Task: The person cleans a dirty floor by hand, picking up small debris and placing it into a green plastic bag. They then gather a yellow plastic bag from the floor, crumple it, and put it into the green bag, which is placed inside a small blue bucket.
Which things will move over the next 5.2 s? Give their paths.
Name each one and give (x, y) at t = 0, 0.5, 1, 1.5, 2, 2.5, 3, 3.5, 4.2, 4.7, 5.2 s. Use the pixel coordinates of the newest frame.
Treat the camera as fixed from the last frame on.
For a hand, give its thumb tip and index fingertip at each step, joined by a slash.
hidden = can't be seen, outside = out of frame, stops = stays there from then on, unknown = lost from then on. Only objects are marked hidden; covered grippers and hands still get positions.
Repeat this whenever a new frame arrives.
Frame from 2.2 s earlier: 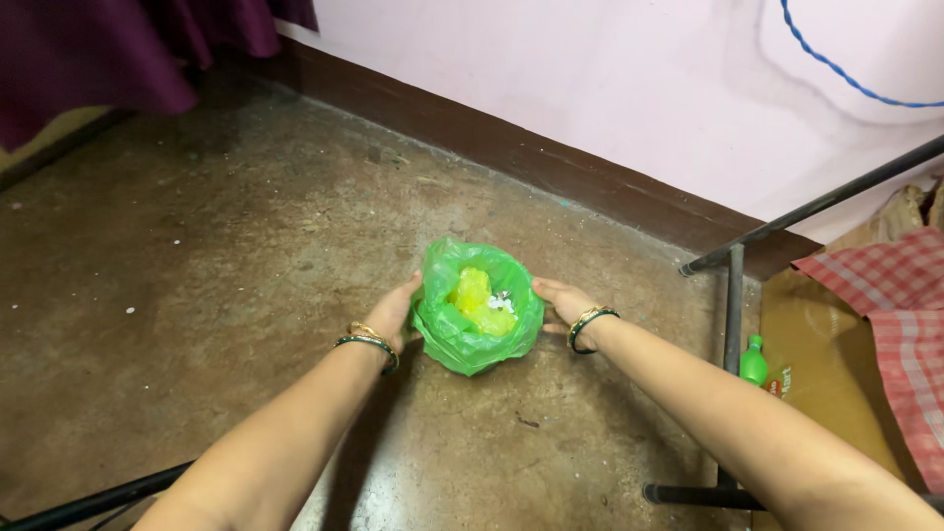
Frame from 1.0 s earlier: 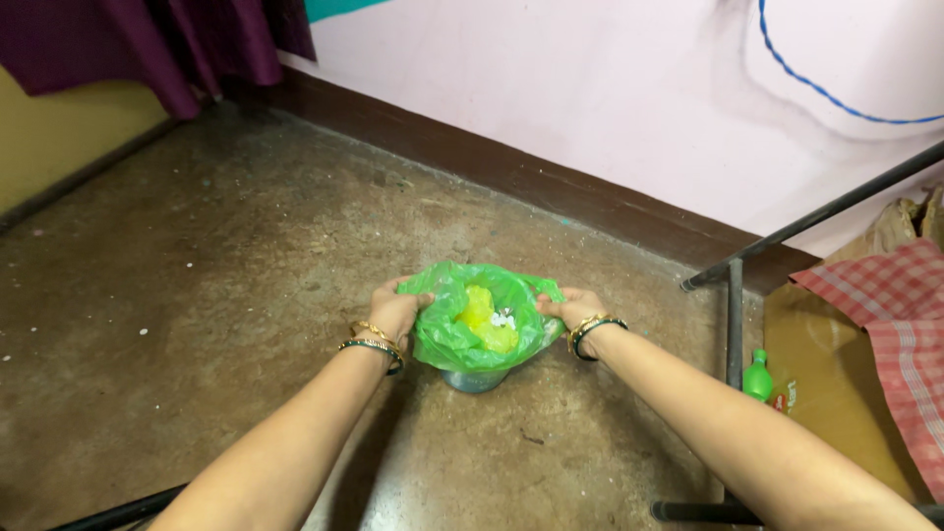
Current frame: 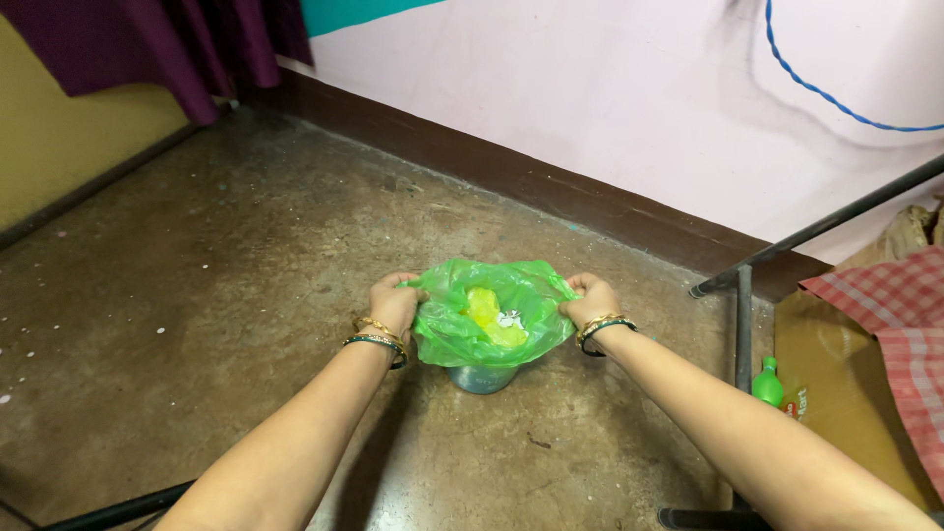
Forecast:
left hand: (428, 294)/(424, 280) (438, 280)/(434, 283) (424, 282)/(427, 274) (416, 297)/(430, 310) (475, 330)/(470, 340) (448, 316)/(445, 328) (489, 379)/(489, 319) (476, 345)/(475, 340) (431, 265)/(397, 253) (439, 295)/(431, 294) (423, 290)/(422, 288)
right hand: (561, 309)/(568, 292) (540, 274)/(547, 274) (556, 290)/(549, 276) (567, 291)/(576, 294) (553, 333)/(552, 336) (559, 325)/(564, 332) (549, 366)/(539, 327) (551, 339)/(542, 333) (570, 271)/(590, 248) (562, 285)/(567, 271) (579, 294)/(580, 286)

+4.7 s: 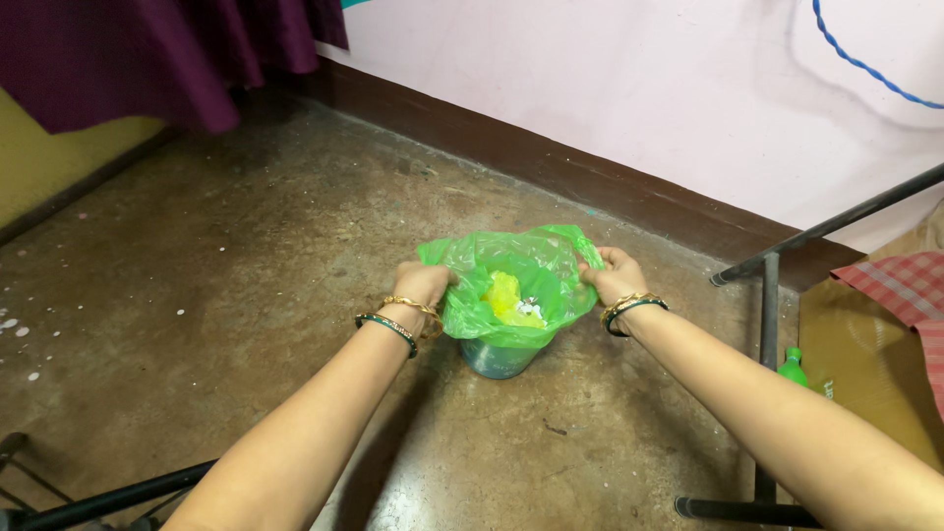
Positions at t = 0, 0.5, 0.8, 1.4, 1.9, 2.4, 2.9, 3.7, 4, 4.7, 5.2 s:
green plastic bag: (510, 289) (511, 283) (509, 288) (502, 280) (498, 284) (502, 298) (507, 322) stops
thin yellow plastic bag: (503, 292) (503, 292) (503, 292) (500, 300) (505, 295) (513, 262) (519, 253) (546, 231) (547, 247) (538, 219) (545, 195)
left hand: (455, 276)/(447, 276) (440, 271)/(438, 269) (451, 272)/(449, 272) (458, 273)/(454, 260) (461, 270)/(455, 260) (459, 268)/(453, 260) (489, 263)/(473, 235) (468, 240)/(471, 217) (516, 241)/(505, 235) (507, 237)/(492, 219) (524, 234)/(490, 190)
right hand: (580, 268)/(585, 254) (597, 278)/(598, 270) (572, 265)/(581, 239) (507, 302)/(499, 285) (512, 302)/(504, 292) (529, 276)/(532, 260) (556, 273)/(551, 255) (609, 193)/(595, 204) (575, 212)/(568, 205) (595, 194)/(587, 186) (629, 183)/(605, 186)

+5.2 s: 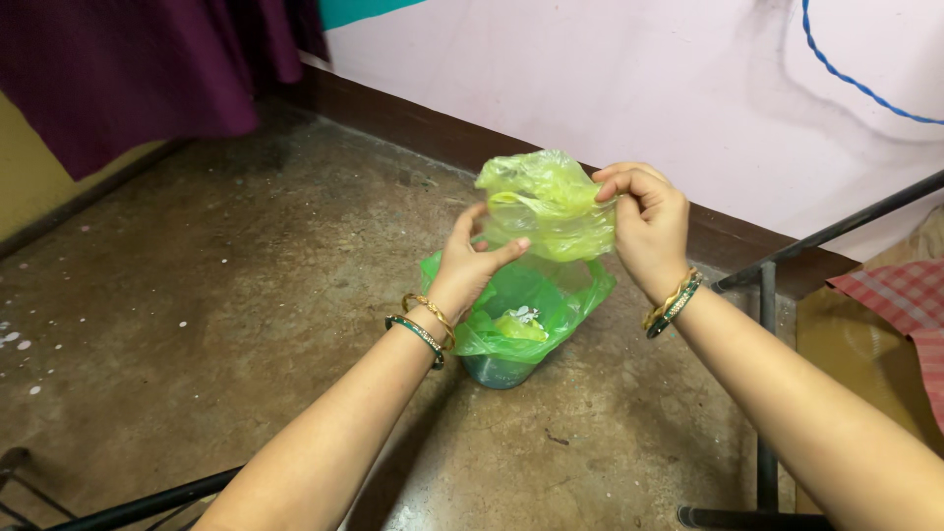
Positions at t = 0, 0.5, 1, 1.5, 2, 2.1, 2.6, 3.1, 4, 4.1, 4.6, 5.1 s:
thin yellow plastic bag: (546, 207) (522, 234) (533, 249) (512, 248) (520, 251) (518, 247) (502, 239) hidden hidden hidden hidden hidden
left hand: (525, 246)/(491, 204) (515, 247)/(524, 226) (530, 251)/(543, 209) (498, 197)/(524, 198) (491, 202)/(512, 216) (482, 205)/(514, 231) (481, 204)/(527, 203) (496, 206)/(519, 231) (508, 224)/(494, 225) (506, 219)/(515, 219) (458, 209)/(533, 222) (529, 243)/(533, 244)
right hand: (627, 195)/(603, 199) (525, 292)/(502, 238) (561, 243)/(543, 235) (516, 218)/(498, 185) (528, 178)/(517, 225) (534, 177)/(522, 241) (489, 235)/(492, 193) (521, 220)/(505, 215) (516, 215)/(503, 210) (524, 210)/(512, 211) (501, 246)/(492, 230) (502, 251)/(497, 205)

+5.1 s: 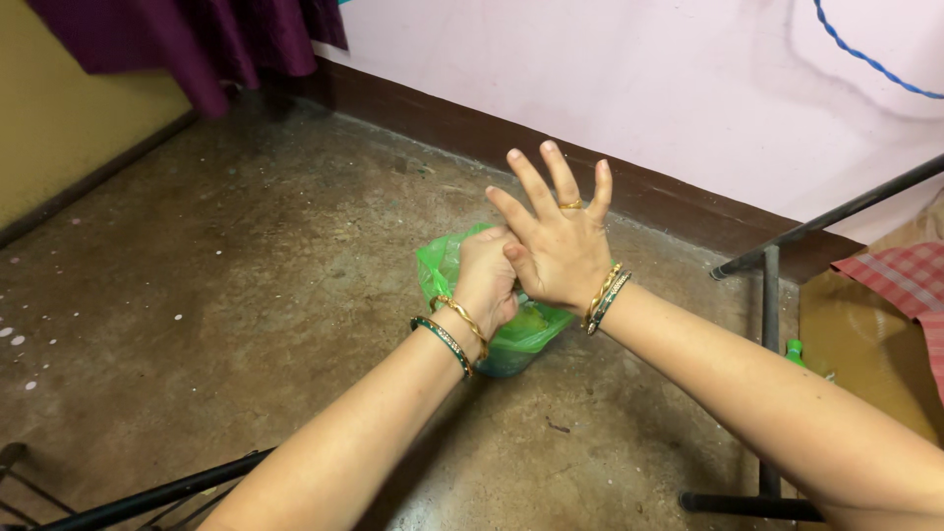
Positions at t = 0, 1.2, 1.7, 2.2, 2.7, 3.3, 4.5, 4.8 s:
green plastic bag: (516, 327) (516, 327) (511, 287) (514, 288) (522, 278) (520, 280) (525, 296) (533, 321)
thin yellow plastic bag: hidden hidden hidden (456, 277) (443, 260) (462, 261) (437, 283) (409, 246)
left hand: (527, 230)/(531, 230) (455, 201)/(447, 235) (470, 269)/(436, 277) (462, 256)/(455, 266) (428, 247)/(450, 244) (450, 240)/(460, 248) (439, 229)/(463, 251) (354, 215)/(374, 231)
right hand: (499, 238)/(494, 190) (542, 245)/(560, 206) (548, 284)/(570, 234) (582, 265)/(575, 244) (608, 252)/(597, 249) (550, 261)/(576, 240) (592, 281)/(578, 270) (566, 249)/(578, 224)

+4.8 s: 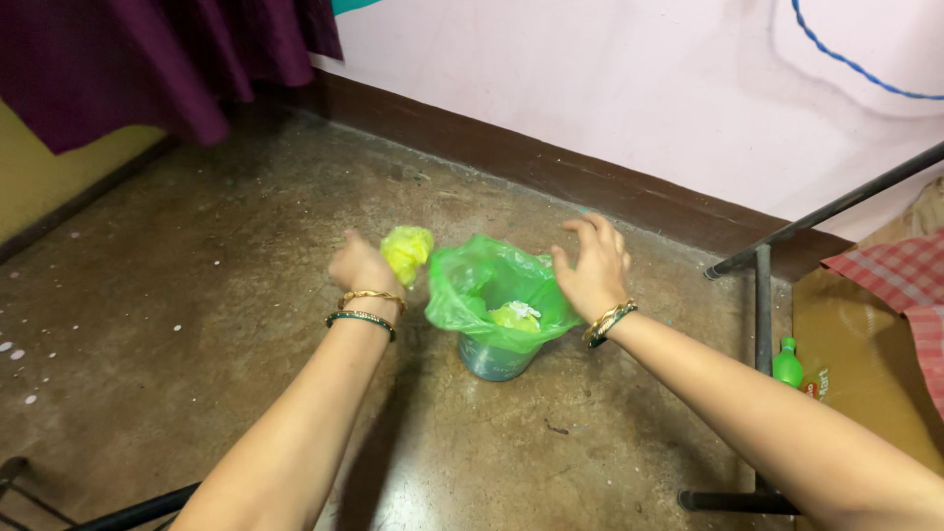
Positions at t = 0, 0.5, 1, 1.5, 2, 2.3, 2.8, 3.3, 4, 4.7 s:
thin yellow plastic bag: (406, 251) (535, 207) (510, 210) (504, 270) (553, 207) (593, 209) (627, 237) (629, 232) (602, 233) (565, 188)
left hand: (351, 222)/(371, 236) (494, 197)/(488, 218) (476, 203)/(484, 200) (469, 200)/(467, 202) (577, 251)/(574, 246) (617, 300)/(606, 303) (647, 381)/(615, 379) (589, 361)/(607, 344) (544, 241)/(556, 236) (468, 182)/(475, 202)
right hand: (558, 250)/(569, 225) (549, 214)/(534, 208) (576, 211)/(571, 203) (597, 227)/(588, 210) (558, 208)/(538, 191) (632, 155)/(585, 142) (693, 159)/(611, 147) (722, 144)/(612, 144) (587, 198)/(569, 189) (675, 131)/(638, 130)

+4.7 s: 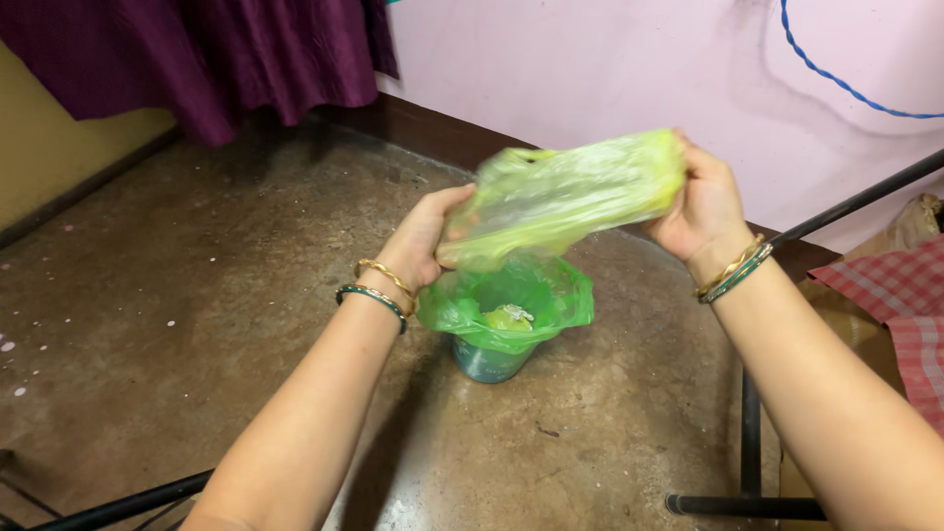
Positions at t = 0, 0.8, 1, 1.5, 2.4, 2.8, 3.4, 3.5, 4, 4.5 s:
thin yellow plastic bag: (563, 196) (540, 238) (567, 208) (550, 225) (605, 223) (566, 210) (540, 193) (535, 197) (544, 213) (506, 197)
left hand: (470, 188)/(477, 207) (522, 182)/(524, 186) (533, 217)/(496, 177) (481, 204)/(472, 201) (624, 343)/(624, 333) (562, 246)/(566, 228) (444, 211)/(438, 201) (453, 204)/(440, 171) (528, 244)/(531, 207) (479, 215)/(492, 194)
right hand: (670, 144)/(634, 142) (568, 206)/(564, 180) (601, 176)/(588, 157) (622, 188)/(638, 163) (657, 172)/(584, 170) (583, 233)/(571, 234) (645, 177)/(627, 167) (630, 179)/(616, 171) (607, 175)/(568, 161) (639, 170)/(608, 162)

